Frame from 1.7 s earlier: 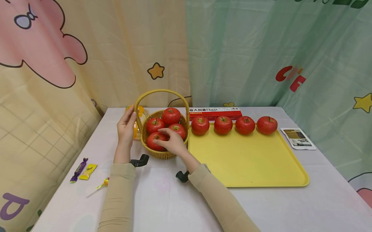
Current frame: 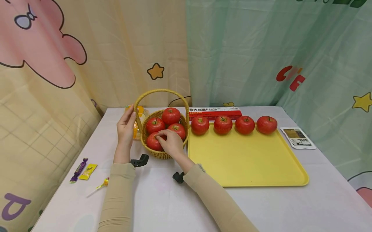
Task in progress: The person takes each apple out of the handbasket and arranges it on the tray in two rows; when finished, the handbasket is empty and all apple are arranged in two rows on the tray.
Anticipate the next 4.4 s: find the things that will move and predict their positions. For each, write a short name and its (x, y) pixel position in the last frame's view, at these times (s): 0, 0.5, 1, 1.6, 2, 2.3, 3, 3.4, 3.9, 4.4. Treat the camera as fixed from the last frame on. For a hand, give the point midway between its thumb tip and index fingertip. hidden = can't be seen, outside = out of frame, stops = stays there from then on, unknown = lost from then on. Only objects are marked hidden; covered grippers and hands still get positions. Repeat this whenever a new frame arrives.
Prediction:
red apple: (156, 142) (156, 142) (159, 141) (191, 136) (198, 149) (202, 152) (202, 155) stops
right hand: (155, 136) (155, 136) (161, 132) (192, 129) (197, 141) (202, 145) (201, 146) (192, 130) (178, 115) (174, 120)

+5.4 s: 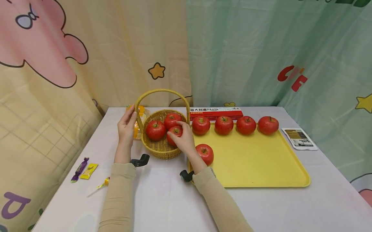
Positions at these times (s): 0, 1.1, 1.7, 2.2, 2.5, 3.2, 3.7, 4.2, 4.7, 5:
red apple: (176, 136) (171, 138) (169, 140) (166, 141) (165, 141) (165, 141) (164, 141) (165, 141) (165, 141) (168, 139)
right hand: (171, 127) (166, 132) (164, 135) (162, 136) (160, 138) (159, 139) (158, 139) (158, 139) (159, 139) (163, 134)

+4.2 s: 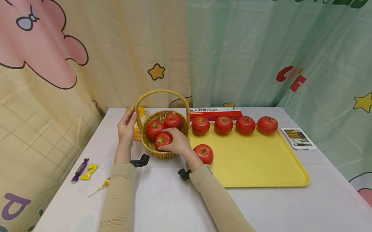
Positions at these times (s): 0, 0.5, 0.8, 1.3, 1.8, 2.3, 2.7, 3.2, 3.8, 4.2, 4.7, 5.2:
red apple: (164, 141) (165, 141) (168, 139) (213, 133) (230, 150) (232, 158) stops
right hand: (158, 140) (159, 139) (163, 134) (210, 128) (229, 144) (230, 152) (230, 152) (197, 122) (168, 114) (163, 119) (157, 123) (154, 125)

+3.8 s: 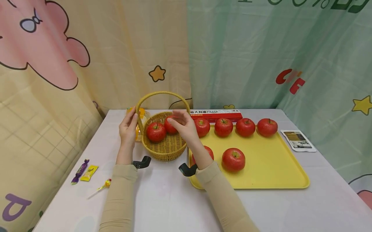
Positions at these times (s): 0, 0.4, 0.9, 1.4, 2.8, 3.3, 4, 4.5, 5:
right hand: (169, 116) (164, 120) (158, 124) (155, 126) (154, 129) (154, 130) (153, 133) (153, 135) (152, 136)

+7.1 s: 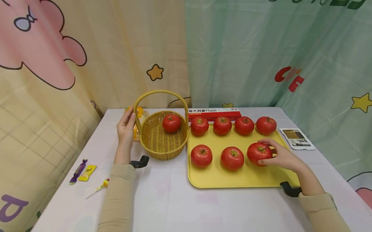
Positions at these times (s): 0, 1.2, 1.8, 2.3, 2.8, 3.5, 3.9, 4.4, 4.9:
red apple: (171, 123) (171, 123) (171, 123) (171, 123) (171, 123) (170, 123) (169, 124) (164, 128) (159, 134)
right hand: (259, 151) (230, 119) (168, 111) (162, 111) (162, 115) (162, 117) (162, 119) (160, 124) (155, 131)

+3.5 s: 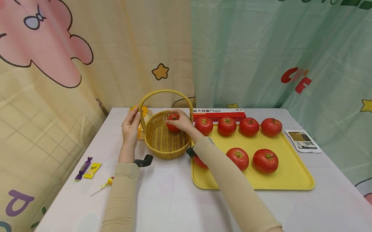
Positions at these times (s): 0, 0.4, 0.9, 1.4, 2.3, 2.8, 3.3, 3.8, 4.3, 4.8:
red apple: (175, 123) (173, 124) (168, 128) (163, 134) (162, 140) (161, 141) (162, 141) (166, 141) (200, 134) (270, 132)
right hand: (167, 116) (166, 119) (164, 124) (159, 131) (158, 136) (158, 137) (158, 139) (162, 138) (198, 132) (270, 130)

